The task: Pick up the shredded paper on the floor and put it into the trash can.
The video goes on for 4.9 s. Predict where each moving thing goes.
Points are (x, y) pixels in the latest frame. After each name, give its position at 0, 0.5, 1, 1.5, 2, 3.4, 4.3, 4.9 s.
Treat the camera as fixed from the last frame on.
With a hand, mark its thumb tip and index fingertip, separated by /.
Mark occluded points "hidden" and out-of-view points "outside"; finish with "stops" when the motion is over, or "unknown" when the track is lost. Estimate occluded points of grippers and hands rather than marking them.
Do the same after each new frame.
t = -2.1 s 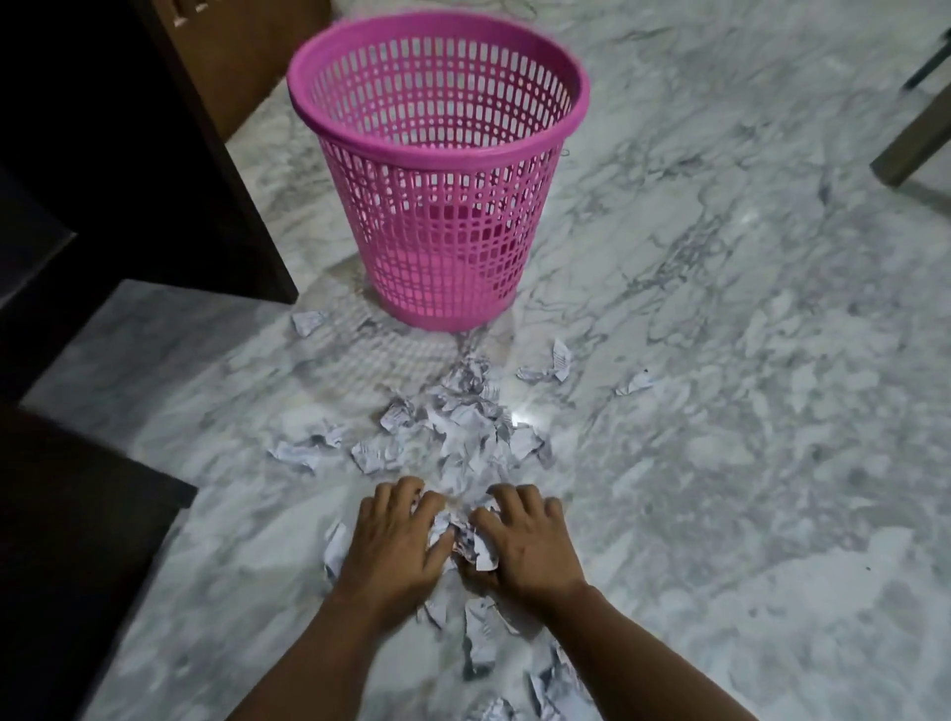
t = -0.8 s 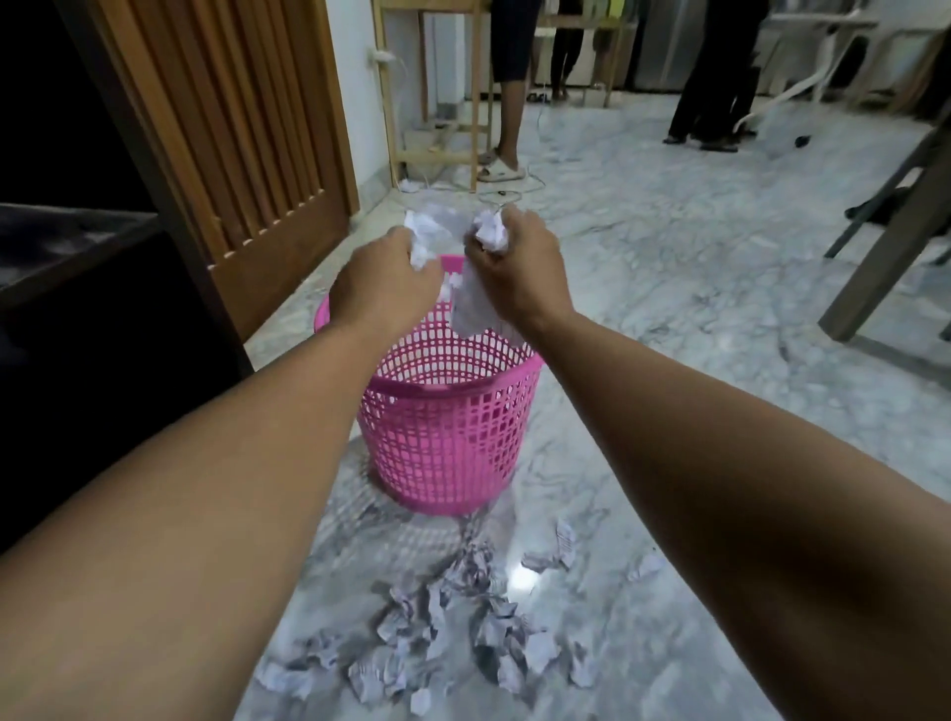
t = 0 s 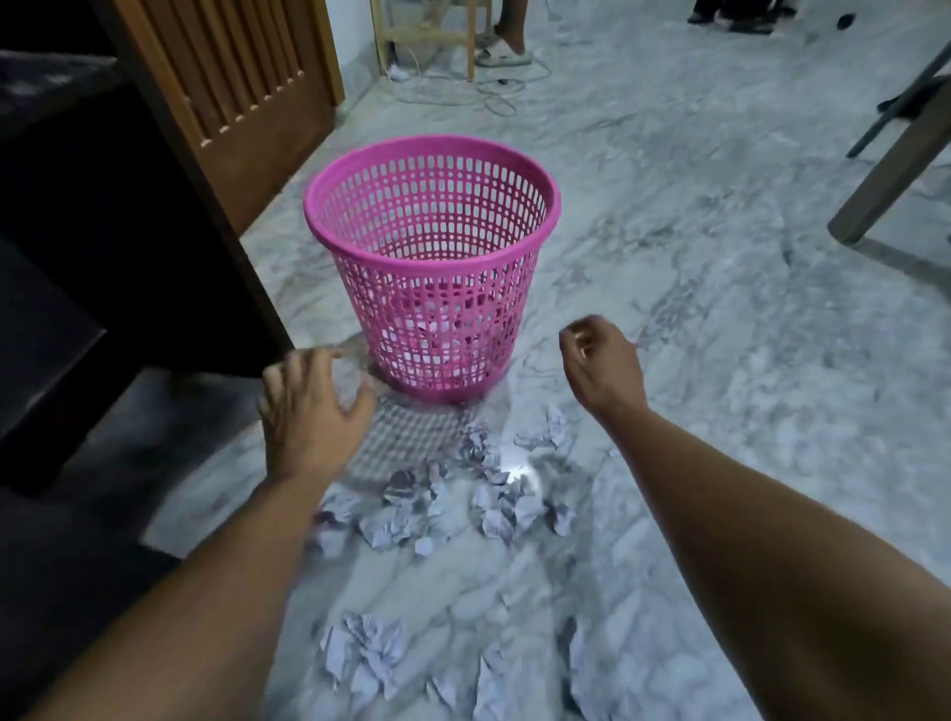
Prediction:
bunch of white paper scraps: (453, 502) (453, 502) (453, 502) (445, 535) (456, 643) (456, 643) (468, 616) (475, 152)
left hand: (370, 388)/(342, 359) (351, 471)/(298, 439) (404, 410)/(384, 393) (430, 508)/(438, 486) (362, 680)/(316, 572) (420, 588)/(361, 514) (462, 618)/(436, 626) (412, 133)/(406, 159)
right hand: (563, 332)/(567, 336) (571, 424)/(612, 414) (489, 409)/(507, 383) (450, 583)/(442, 491) (523, 617)/(548, 511) (559, 542)/(605, 478) (476, 635)/(490, 611) (507, 147)/(514, 127)

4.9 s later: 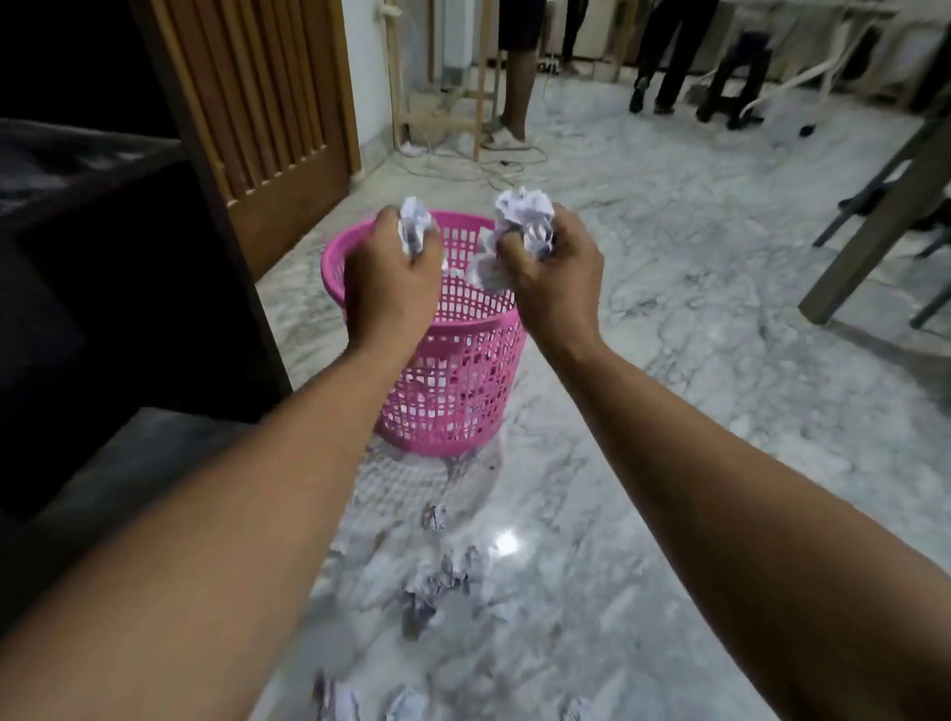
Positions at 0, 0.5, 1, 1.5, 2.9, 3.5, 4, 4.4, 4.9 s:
bunch of white paper scraps: (478, 232) (433, 391) (433, 391) (433, 391) (433, 391) (433, 391) (433, 391) (433, 391) hidden
small bunch of white paper scraps: (443, 583) (443, 583) (443, 583) (434, 584) (462, 681) (452, 655) (444, 494) (445, 151) (434, 391)
left hand: (428, 218)/(420, 238) (422, 262)/(407, 238) (346, 539)/(304, 493) (381, 515)/(378, 487) (461, 713)/(446, 623) (424, 664)/(424, 672) (382, 493)/(400, 503) (386, 136)/(377, 115) (413, 426)/(396, 397)
right hand: (508, 233)/(514, 216) (525, 234)/(527, 223) (474, 532)/(483, 510) (420, 510)/(416, 507) outside/(476, 597) (454, 651)/(477, 642) (496, 506)/(500, 525) (479, 169)/(478, 183) (558, 378)/(551, 366)

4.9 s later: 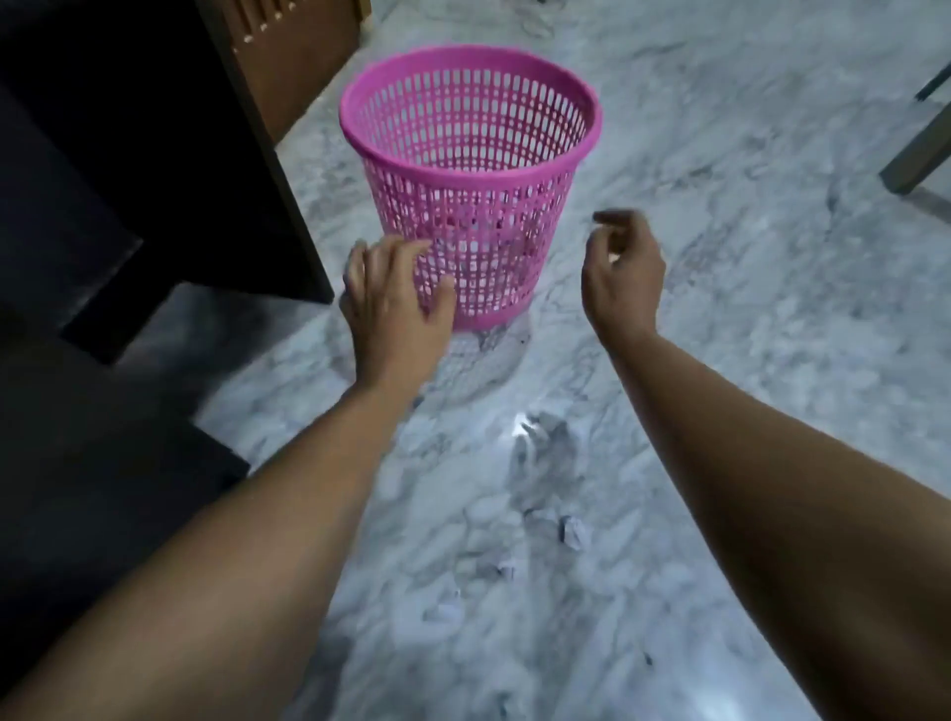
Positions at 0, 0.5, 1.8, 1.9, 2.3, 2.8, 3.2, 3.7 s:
white paper scrap: (574, 532) (574, 532) (532, 458) (534, 461) (532, 459) (530, 449) (548, 347) outside
crumpled white paper scrap: (426, 367) (426, 367) (426, 367) (426, 367) (426, 367) (437, 392) (462, 317) hidden
few small white paper scraps: (505, 571) (505, 571) (467, 556) (471, 538) (404, 395) (425, 410) (446, 337) outside
left hand: (449, 284)/(429, 255) outside/(477, 609) (502, 562)/(478, 575) (501, 531)/(466, 545) (422, 371)/(417, 386) (449, 414)/(441, 411) (481, 305)/(468, 326) outside
right hand: (603, 236)/(595, 224) (492, 593)/(520, 502) (518, 448)/(534, 484) (522, 454)/(538, 490) (520, 455)/(533, 491) (515, 455)/(532, 487) (523, 348)/(536, 387) (506, 14)/(509, 38)

